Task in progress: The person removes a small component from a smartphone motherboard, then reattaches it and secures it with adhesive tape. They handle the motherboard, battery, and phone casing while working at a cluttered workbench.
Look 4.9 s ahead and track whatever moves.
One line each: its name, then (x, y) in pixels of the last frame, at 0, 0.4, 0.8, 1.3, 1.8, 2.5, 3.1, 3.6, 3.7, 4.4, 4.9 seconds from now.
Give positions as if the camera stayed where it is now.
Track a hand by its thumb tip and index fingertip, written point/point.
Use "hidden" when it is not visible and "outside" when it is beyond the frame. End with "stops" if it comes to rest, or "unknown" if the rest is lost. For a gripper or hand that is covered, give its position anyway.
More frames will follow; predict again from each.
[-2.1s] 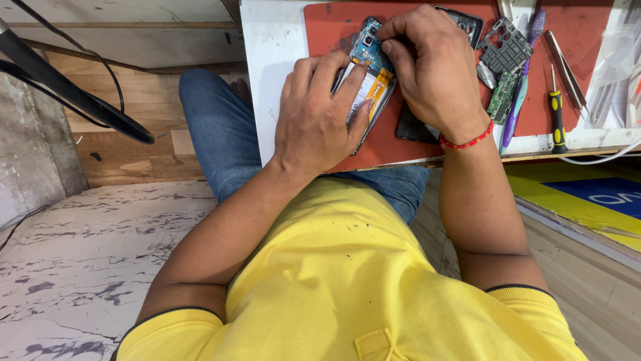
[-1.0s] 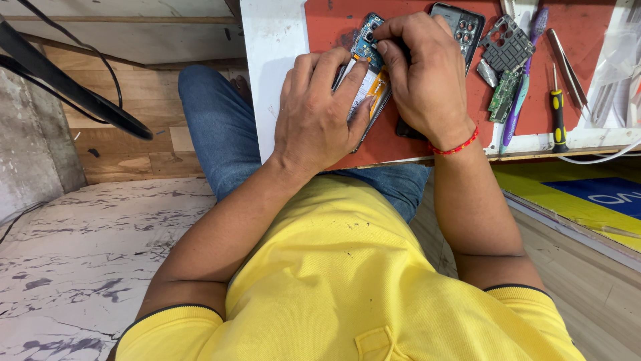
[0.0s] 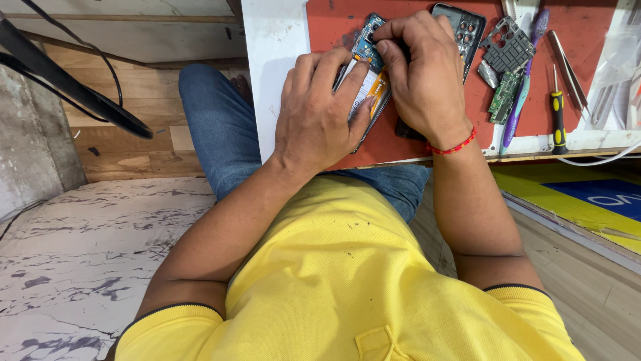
right hand: (385, 47)/(384, 41) (384, 46)/(382, 40) (386, 44)/(385, 38) (387, 44)/(382, 34) (402, 52)/(400, 43) (393, 75)/(386, 62) (390, 72)/(385, 58) (388, 74)/(379, 58) (389, 77)/(378, 57) (386, 81)/(380, 60) (392, 70)/(381, 55)

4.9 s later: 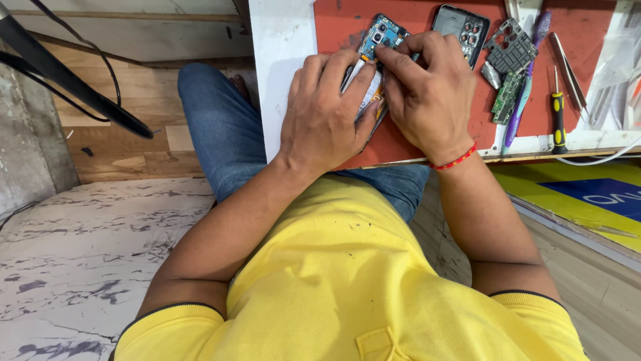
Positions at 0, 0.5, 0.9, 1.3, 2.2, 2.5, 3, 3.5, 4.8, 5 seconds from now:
left hand: (374, 106)/(370, 66) (373, 107)/(369, 65) (373, 104)/(371, 63) (372, 105)/(367, 66) (373, 107)/(370, 64) (381, 127)/(371, 54) (359, 130)/(376, 77) (362, 126)/(374, 82) (361, 125)/(383, 77) (362, 127)/(379, 80)
right hand: (393, 70)/(382, 55) (396, 67)/(381, 54) (403, 68)/(386, 55) (401, 70)/(388, 58) (393, 52)/(398, 42) (409, 42)/(413, 35) (413, 71)/(413, 65) (416, 63)/(421, 61) (409, 87)/(416, 83) (412, 77)/(423, 74)

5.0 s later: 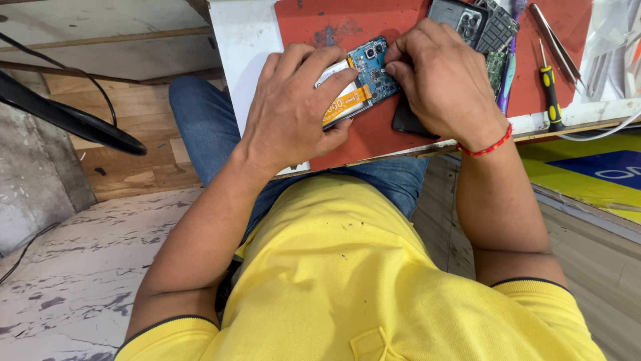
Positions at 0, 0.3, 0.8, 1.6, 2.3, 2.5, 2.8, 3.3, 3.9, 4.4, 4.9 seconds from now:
opened smartphone with blue motherboard and battery: (333, 92) (334, 93) (334, 93) (335, 92) (335, 89) (340, 88) (346, 94) stops
left hand: (343, 124)/(352, 76) (344, 124)/(353, 76) (344, 124)/(351, 77) (343, 121)/(353, 76) (344, 121)/(352, 74) (353, 125)/(358, 77) (371, 58)/(391, 47) (377, 61)/(383, 57) (376, 62)/(382, 57) (374, 57)/(382, 51) (376, 56)/(383, 53)
right hand: (389, 68)/(399, 63) (392, 60)/(396, 53) (392, 59)/(396, 53) (392, 79)/(390, 71) (394, 77)/(393, 71) (404, 80)/(407, 71) (411, 83)/(412, 75) (404, 86)/(406, 80) (402, 90)/(392, 74) (398, 90)/(391, 70) (412, 87)/(401, 70)

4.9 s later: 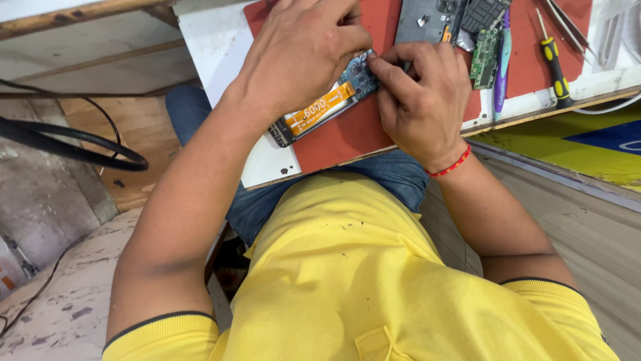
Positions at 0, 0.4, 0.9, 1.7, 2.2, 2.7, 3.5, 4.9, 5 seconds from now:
black phone back cover: (425, 50) (425, 50) (425, 50) (425, 50) (425, 50) (425, 50) (413, 57) (411, 38) (411, 38)
small silver phone component: (423, 20) (423, 20) (423, 20) (423, 20) (423, 20) (423, 20) (423, 20) (400, 33) (395, 38)
left hand: (348, 53)/(354, 49) (348, 53)/(353, 48) (345, 52)/(354, 49) (347, 51)/(351, 49) (346, 49)/(349, 48) (343, 50)/(345, 48) (321, 130)/(303, 60) (341, 47)/(340, 48) (344, 50)/(341, 45)
right hand: (392, 79)/(376, 64) (381, 86)/(368, 69) (378, 84)/(368, 65) (386, 83)/(370, 70) (383, 82)/(366, 68) (380, 77)/(365, 62) (405, 135)/(427, 95) (405, 38)/(410, 35) (403, 40)/(402, 34)

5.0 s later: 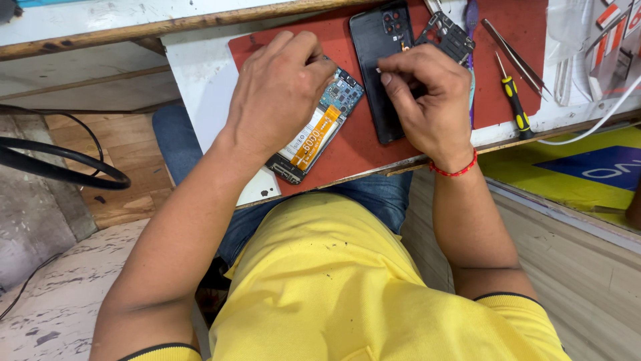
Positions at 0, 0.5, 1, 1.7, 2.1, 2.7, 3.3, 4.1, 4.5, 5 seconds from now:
small silver phone component: (379, 70) (349, 80) (340, 81) (347, 83) hidden hidden hidden hidden hidden hidden
left hand: (332, 78)/(329, 74) (315, 103)/(305, 95) (320, 89)/(314, 75) (331, 74)/(335, 74) (329, 75)/(331, 73) (328, 75)/(332, 73) (329, 74)/(332, 73) (306, 112)/(297, 91) (313, 114)/(298, 91) (318, 121)/(311, 89)
right hand: (386, 71)/(385, 66) (359, 79)/(357, 74) (353, 78)/(360, 67) (358, 101)/(349, 89) (357, 103)/(341, 87) (361, 106)/(344, 85) (359, 107)/(343, 86) (330, 94)/(320, 79) (329, 97)/(321, 89) (357, 85)/(358, 72)

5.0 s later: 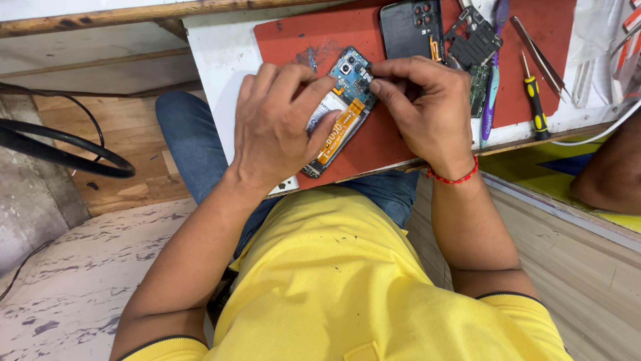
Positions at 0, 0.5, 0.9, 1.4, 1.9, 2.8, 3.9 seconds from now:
left hand: (336, 116)/(332, 83) (342, 116)/(341, 93) (341, 117)/(341, 93) (338, 116)/(337, 91) (336, 114)/(337, 89) (337, 113)/(336, 92) (335, 117)/(334, 97)
right hand: (376, 82)/(379, 68) (365, 82)/(364, 74) (358, 83)/(355, 70) (363, 93)/(358, 82) (359, 102)/(348, 81) (361, 103)/(358, 87) (371, 90)/(364, 79)

